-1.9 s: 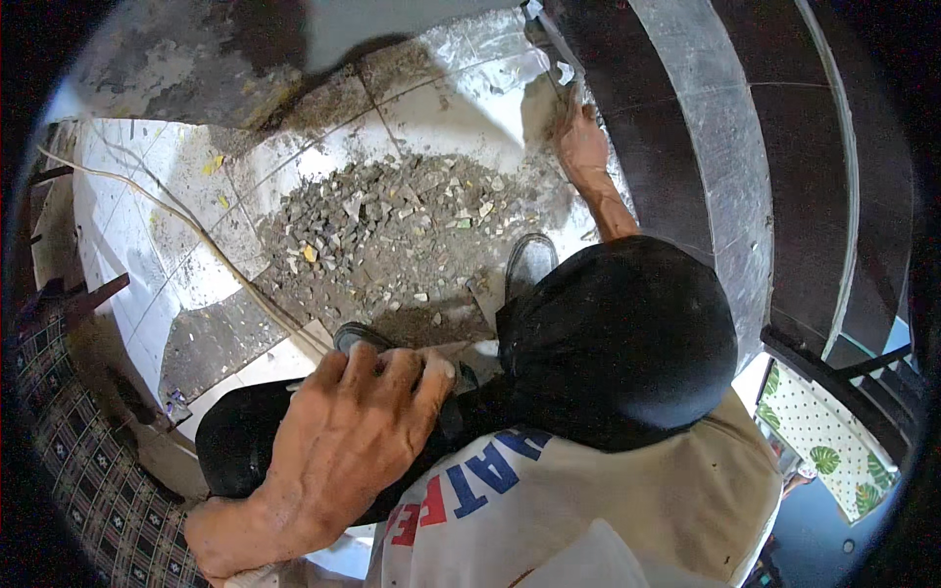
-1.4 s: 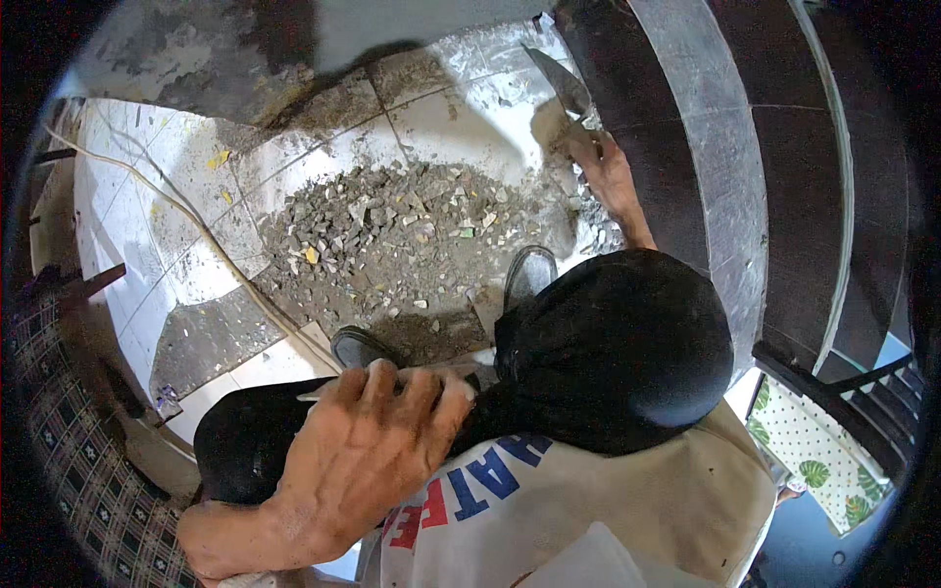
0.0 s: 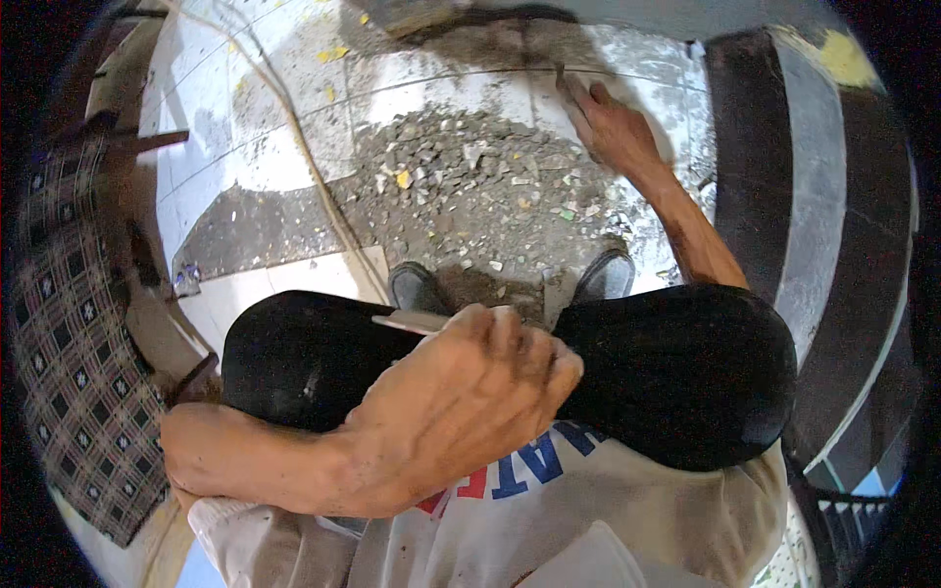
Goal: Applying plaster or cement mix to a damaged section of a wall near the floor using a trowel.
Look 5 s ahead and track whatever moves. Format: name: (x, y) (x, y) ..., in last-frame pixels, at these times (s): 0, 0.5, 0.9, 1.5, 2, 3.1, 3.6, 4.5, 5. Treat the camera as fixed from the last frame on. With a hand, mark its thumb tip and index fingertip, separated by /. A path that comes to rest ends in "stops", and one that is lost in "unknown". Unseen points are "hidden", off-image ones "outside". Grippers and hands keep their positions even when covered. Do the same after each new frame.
pointed trowel with wooden handle: (563, 82) (377, 91) (474, 155) (493, 141) (530, 101) (405, 40) (403, 38) (387, 39) (456, 47)
flat rectangular plastering float: (418, 322) (402, 315) (380, 303) (384, 304) (402, 305) (382, 302) (381, 302) (367, 299) (371, 301)
left hand: (504, 389)/(525, 356) (500, 382)/(516, 341) (477, 371)/(490, 322) (484, 366)/(494, 322) (503, 369)/(510, 326) (477, 384)/(498, 330) (478, 381)/(494, 330) (470, 357)/(477, 309) (470, 362)/(486, 314)
right hand: (582, 115)/(575, 88) (437, 87)/(404, 75) (548, 121)/(512, 121) (560, 142)/(539, 120) (585, 135)/(572, 105) (450, 69)/(441, 44) (450, 66)/(441, 39) (430, 66)/(415, 40) (500, 60)/(485, 34)

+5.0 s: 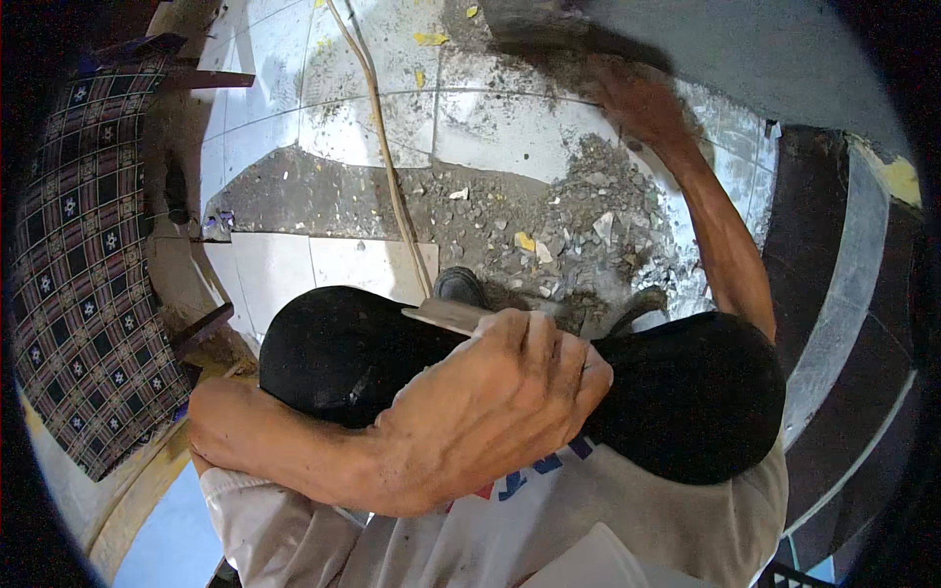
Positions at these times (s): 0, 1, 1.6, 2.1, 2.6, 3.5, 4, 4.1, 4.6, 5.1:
pointed trowel with wooden handle: (556, 66) (574, 90) (690, 141) (649, 140) (562, 160) (502, 100) (469, 34) (481, 27) (539, 51) (550, 51)
flat rectangular plastering float: (448, 316) (461, 315) (475, 321) (469, 326) (467, 328) (452, 323) (427, 327) (416, 320) (435, 322) (430, 319)
left hand: (533, 395)/(558, 355) (534, 400)/(561, 364) (535, 405)/(566, 368) (538, 401)/(567, 368) (545, 397)/(575, 364) (540, 391)/(558, 359) (525, 384)/(533, 349) (522, 380)/(529, 346) (529, 393)/(543, 358) (532, 384)/(542, 352)
right hand: (595, 92)/(588, 62) (606, 133)/(600, 104) (672, 196)/(678, 173) (659, 192)/(667, 168) (601, 194)/(588, 166) (554, 150)/(553, 117) (523, 78)/(524, 45) (523, 84)/(524, 43) (578, 90)/(581, 59) (575, 83)/(592, 50)

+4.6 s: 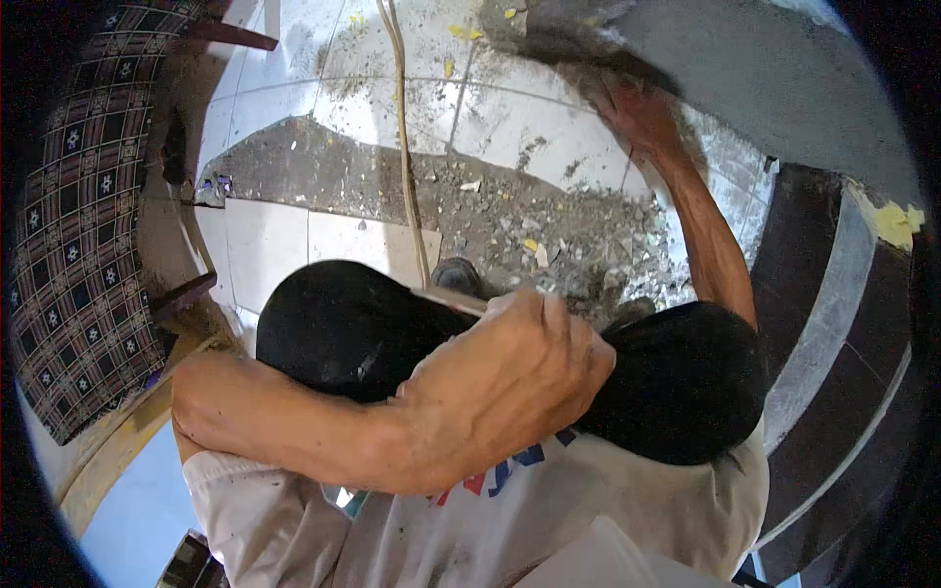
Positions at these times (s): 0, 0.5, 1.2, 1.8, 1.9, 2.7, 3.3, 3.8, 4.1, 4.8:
pointed trowel with wooden handle: (566, 62) (579, 63) (714, 167) (766, 219) (770, 221) (776, 200) (796, 181) (744, 278) (741, 274) (771, 224)
flat rectangular plastering float: (453, 300) (450, 296) (466, 302) (485, 310) (485, 308) (495, 308) (491, 328) (497, 331) (501, 332) hidden
left hand: (541, 378)/(557, 345) (544, 370)/(557, 338) (535, 380)/(572, 346) (557, 375)/(586, 350) (558, 374)/(585, 350) (565, 377)/(596, 357) (548, 419)/(577, 392) (537, 426)/(570, 399) (543, 414)/(570, 394) (551, 369)/(588, 343)
right hand: (597, 104)/(605, 75) (598, 97)/(617, 68) (691, 221)/(698, 202) (743, 257)/(761, 245) (746, 257)/(765, 245) (767, 241)/(779, 231) (792, 201)/(792, 198) (717, 315)/(744, 304) (707, 311)/(728, 299) (735, 257)/(758, 249)

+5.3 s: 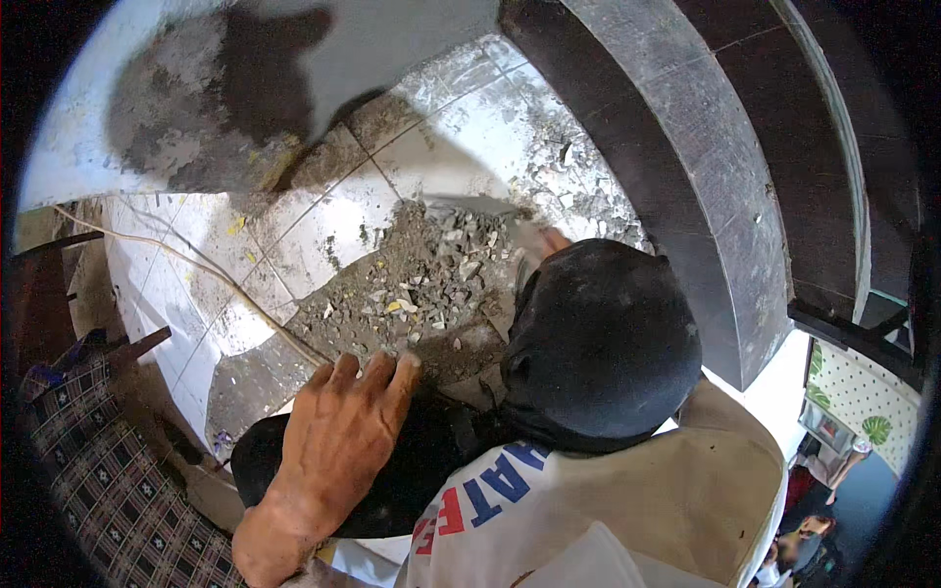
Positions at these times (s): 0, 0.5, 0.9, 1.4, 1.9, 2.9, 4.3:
pointed trowel with wooden handle: (485, 213) (535, 206) (483, 204) (424, 68) (413, 72) (449, 79) (468, 87)
left hand: (388, 404)/(400, 361) (392, 405)/(401, 366) (398, 403)/(408, 364) (398, 395)/(406, 355) (401, 403)/(415, 357) (407, 407)/(420, 360) (416, 416)/(424, 371)
right hand: (552, 253)/(553, 234) (567, 247)/(573, 219) (536, 230)/(537, 208) (467, 80)/(456, 56) (463, 81)/(455, 54) (478, 94)/(472, 68) (487, 104)/(497, 90)

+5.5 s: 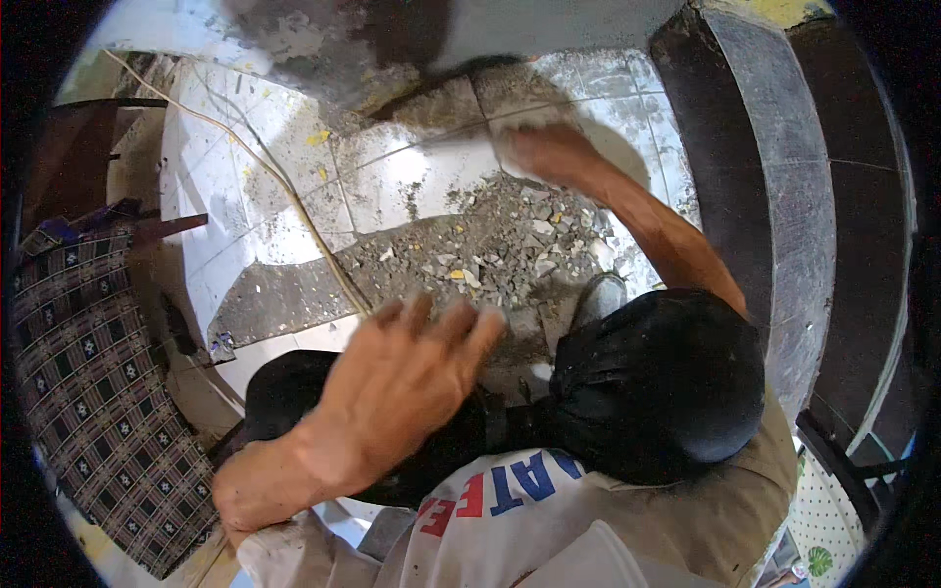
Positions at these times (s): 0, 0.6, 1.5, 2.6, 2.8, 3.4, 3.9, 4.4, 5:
pointed trowel with wooden handle: (468, 143) (469, 176) (471, 225) stops
flat rectangular plastering float: hidden (440, 134) (580, 70) (611, 64) (472, 148) (389, 136) (404, 121) (501, 164) (580, 149)
left hand: (446, 354)/(473, 313) (426, 171)/(407, 110) (505, 312)/(508, 211) (482, 347)/(504, 289) (471, 356)/(498, 314) (437, 360)/(460, 320) (430, 370)/(462, 326) (436, 358)/(463, 328) (461, 349)/(470, 308)
right hand: (504, 173)/(511, 151) (479, 238)/(453, 184) (602, 84)/(600, 80) (582, 89)/(586, 87) (476, 167)/(468, 166) (388, 155)/(389, 150) (409, 174)/(406, 171) (526, 130)/(518, 126) (605, 112)/(608, 116)

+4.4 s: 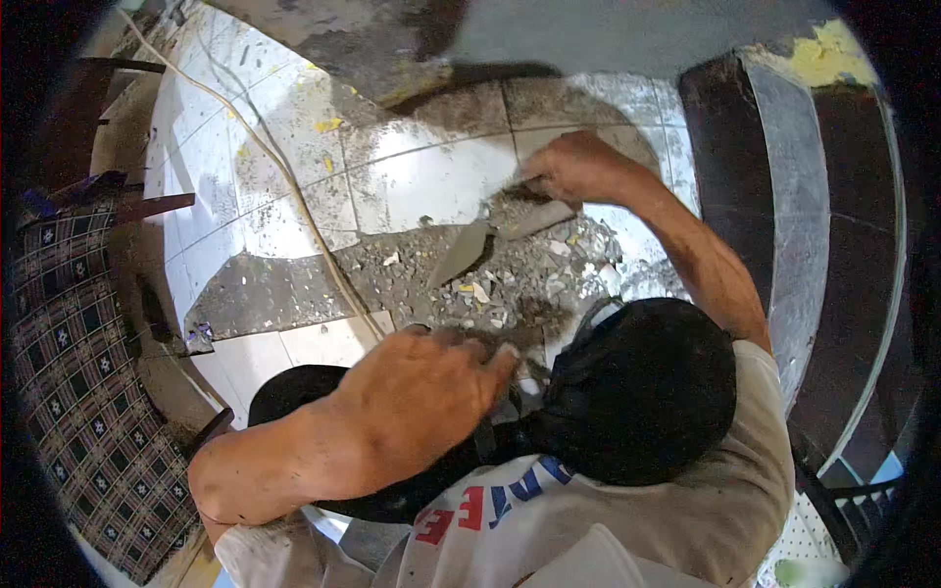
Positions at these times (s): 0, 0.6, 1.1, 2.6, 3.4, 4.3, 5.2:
flat rectangular plastering float: (520, 178) (601, 173) (645, 94) (611, 51) (585, 58) (585, 67) outside
left hand: (472, 388)/(497, 357) (497, 380)/(502, 335) (498, 373)/(501, 332) (494, 379)/(504, 337) (506, 396)/(520, 353) (505, 400)/(516, 352) (497, 395)/(495, 347)
right hand: (551, 147)/(542, 141) (631, 140)/(633, 144) (630, 140)/(632, 143) (633, 67)/(618, 45) (595, 72)/(589, 56) (583, 77)/(569, 65) (665, 17)/outside

